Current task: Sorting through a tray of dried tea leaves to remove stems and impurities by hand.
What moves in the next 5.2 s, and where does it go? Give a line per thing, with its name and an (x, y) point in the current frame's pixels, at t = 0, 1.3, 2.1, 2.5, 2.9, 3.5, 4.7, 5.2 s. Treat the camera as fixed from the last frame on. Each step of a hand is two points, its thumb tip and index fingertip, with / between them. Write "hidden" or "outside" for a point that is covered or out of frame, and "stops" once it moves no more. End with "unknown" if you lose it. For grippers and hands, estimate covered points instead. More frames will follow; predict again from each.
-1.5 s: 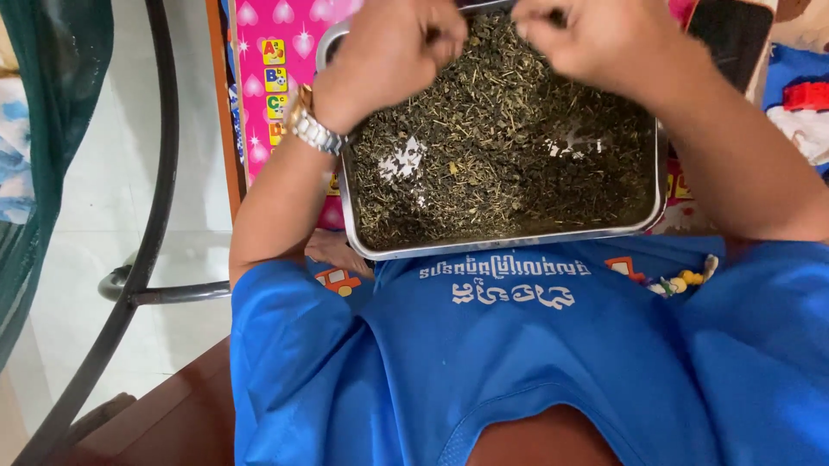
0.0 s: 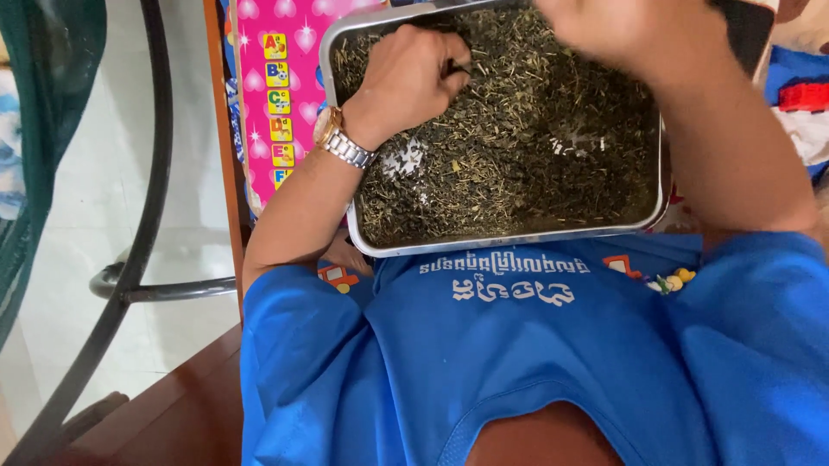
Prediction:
thin pale tea stem: hidden hidden hidden (548, 59) (540, 62) (542, 61) (523, 67) hidden
left hand: (459, 82)/(461, 77) (449, 84)/(459, 104) (445, 87)/(460, 103) (441, 87)/(458, 98) (444, 86)/(463, 93) stops
right hand: (523, 19)/(549, 14) (520, 50)/(513, 58) (543, 33)/(535, 24) (546, 66)/(532, 47) (545, 69)/(528, 51) (540, 65)/(537, 64) (528, 67)/(527, 69) unknown

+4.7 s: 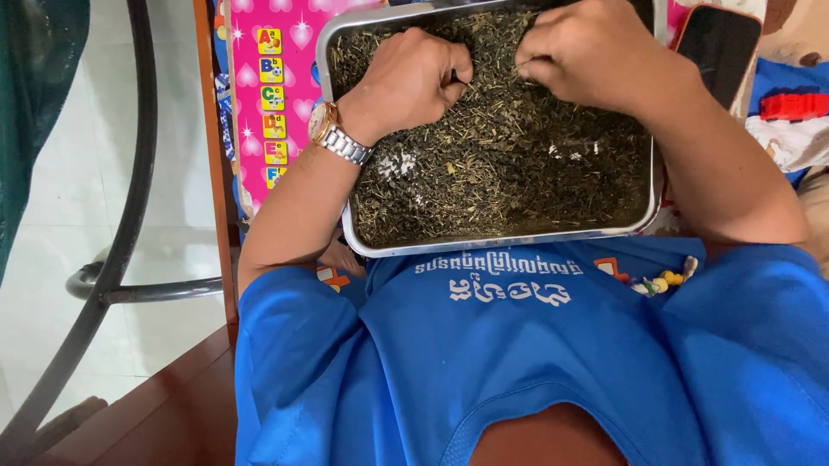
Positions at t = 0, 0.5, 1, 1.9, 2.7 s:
left hand: (446, 85)/(462, 87) (445, 84)/(461, 85) (430, 69)/(449, 87) (443, 69)/(451, 76) (446, 62)/(455, 53)

